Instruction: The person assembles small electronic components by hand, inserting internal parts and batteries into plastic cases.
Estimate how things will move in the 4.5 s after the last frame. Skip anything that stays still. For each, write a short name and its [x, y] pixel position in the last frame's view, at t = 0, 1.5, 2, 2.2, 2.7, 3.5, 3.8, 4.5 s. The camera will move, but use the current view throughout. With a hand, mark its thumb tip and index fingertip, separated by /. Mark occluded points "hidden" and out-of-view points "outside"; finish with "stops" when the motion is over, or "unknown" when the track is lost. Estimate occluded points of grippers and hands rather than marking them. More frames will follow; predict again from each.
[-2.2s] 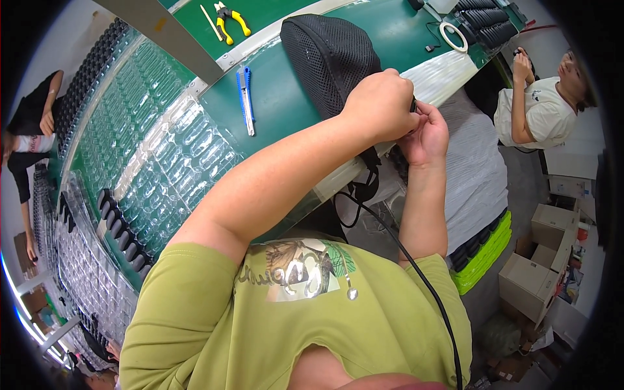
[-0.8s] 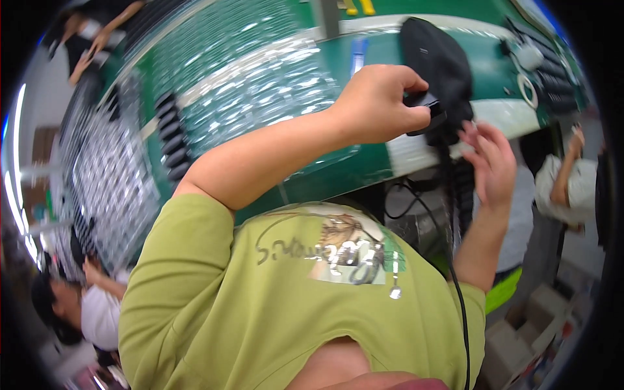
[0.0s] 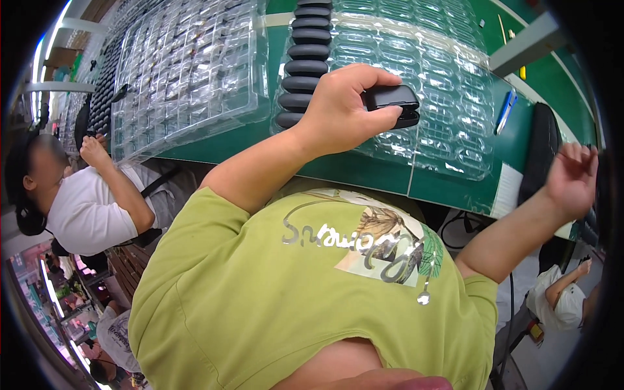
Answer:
black earbud charging case: [394, 105] [364, 86] [370, 89] [367, 87] [369, 88] [369, 85] [369, 87] [362, 77]
left hand: [393, 111]/[394, 84] [368, 94]/[364, 68] [372, 97]/[369, 70] [371, 95]/[368, 70] [372, 95]/[370, 70] [371, 93]/[369, 68] [372, 93]/[368, 68] [368, 85]/[358, 61]
right hand: [587, 157]/[583, 138] [390, 87]/[379, 71] [391, 90]/[380, 71] [393, 90]/[380, 71] [388, 88]/[379, 72] [388, 85]/[380, 72] [400, 85]/[389, 71] [383, 81]/[383, 72]

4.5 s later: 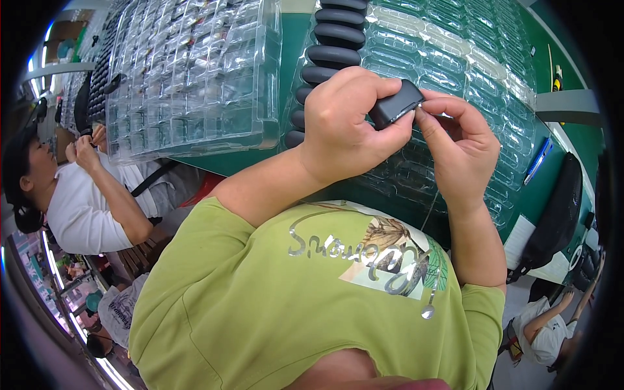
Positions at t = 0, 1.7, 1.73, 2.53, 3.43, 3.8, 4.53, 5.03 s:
black earbud charging case: [397, 103] [399, 111] [399, 112] [410, 103] [418, 112] [416, 106] [421, 107] [429, 93]
left hand: [402, 115]/[397, 85] [400, 123]/[404, 84] [402, 125]/[407, 83] [406, 125]/[404, 91] [412, 133]/[408, 103] [414, 128]/[410, 95] [408, 113]/[406, 91] [405, 97]/[422, 81]
right hand: [420, 113]/[423, 101] [427, 107]/[426, 89] [427, 106]/[427, 89] [430, 113]/[423, 105] [432, 122]/[409, 99] [430, 122]/[408, 98] [427, 115]/[418, 98] [439, 107]/[429, 82]

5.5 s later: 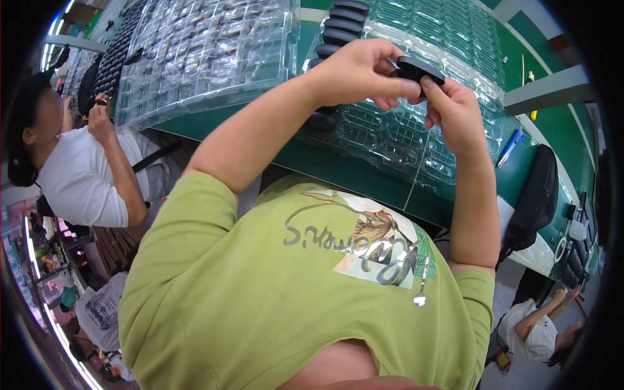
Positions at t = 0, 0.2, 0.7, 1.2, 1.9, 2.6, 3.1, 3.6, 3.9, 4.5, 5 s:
black earbud charging case: [418, 73] [415, 84] [413, 89] [412, 92] [418, 99] [415, 94] [409, 95] [400, 6] outside outside outside
left hand: [415, 93]/[407, 78] [407, 102]/[404, 92] [405, 99]/[403, 91] [402, 91]/[400, 87] [406, 108]/[405, 95] [401, 89]/[405, 91] [408, 109]/[404, 96] [372, 139]/[379, 119] [306, 171]/[327, 142] outside outside
right hand: [424, 79]/[415, 83] [436, 80]/[417, 88] [425, 94]/[418, 82] [427, 98]/[420, 77] [436, 90]/[419, 78] [429, 91]/[422, 78] [430, 87]/[419, 76] [403, 14]/[406, 0] [380, 3]/outside [366, 17]/[364, 8] outside

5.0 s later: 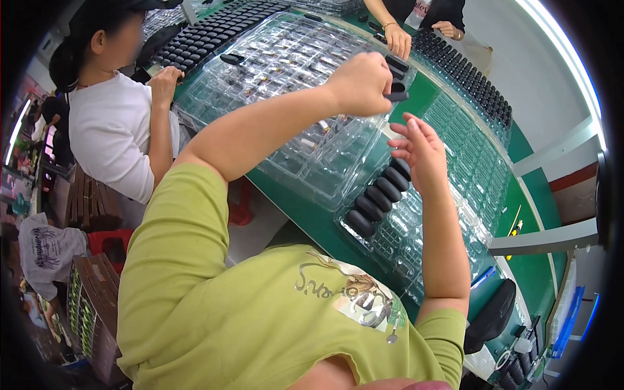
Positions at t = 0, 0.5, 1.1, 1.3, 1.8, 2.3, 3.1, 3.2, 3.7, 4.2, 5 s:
black earbud charging case: [395, 94] [367, 177] [216, 112] [201, 112] [240, 119] [234, 116] [237, 100] [238, 100] [223, 104] [241, 110] [239, 112]
clear plastic compartment tray: [300, 102] [300, 102] [293, 104] [310, 108] [359, 146] [351, 141] [350, 159] [352, 160] [344, 151] [343, 146] [329, 151]
pair of black earbud cases: [396, 67] [396, 67] [396, 67] [396, 67] [396, 67] [452, 117] [466, 248] [460, 249] [447, 244] [448, 250] [448, 250]
black earbud charging case: [232, 59] [232, 59] [232, 59] [232, 59] [232, 59] [232, 59] [232, 59] [232, 59] [232, 59] [232, 59] [330, 62]
left hand: [381, 100]/[375, 91] [346, 198]/[351, 180] [233, 128]/[215, 101] [219, 125]/[201, 101] [249, 138]/[237, 107] [244, 132]/[229, 104] [245, 116]/[233, 92] [247, 116]/[234, 92] [239, 117]/[228, 92] [255, 130]/[237, 100] [253, 129]/[236, 102]
right hand: [406, 123]/[399, 119] [382, 155]/[375, 138] [377, 126]/[393, 124] [404, 126]/[405, 119] [448, 183]/[451, 180] [452, 129]/[451, 118] [465, 259]/[468, 253] [459, 262]/[462, 256] [453, 257]/[457, 252] [407, 168]/[412, 161] [340, 71]/[349, 61]

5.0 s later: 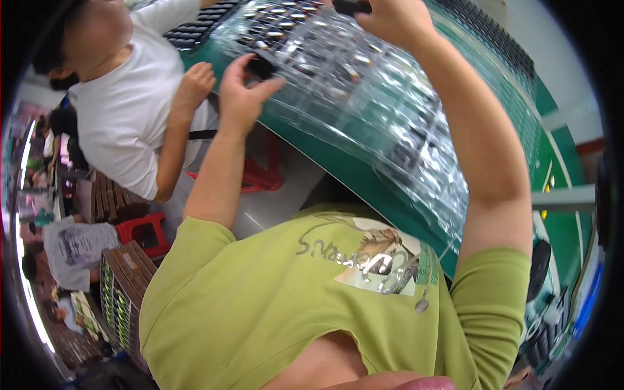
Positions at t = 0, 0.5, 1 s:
black earbud charging case: [260, 66] [227, 67] [361, 144]
clear plastic compartment tray: [361, 97] [377, 95] [303, 10]
black earbud charging case: [351, 7] [523, 177] [501, 174]
left hand: [278, 81]/[255, 58] [258, 81]/[224, 46] [365, 174]/[363, 111]
right hand: [363, 15]/[370, 6] [522, 184]/[529, 174] [501, 178]/[506, 172]

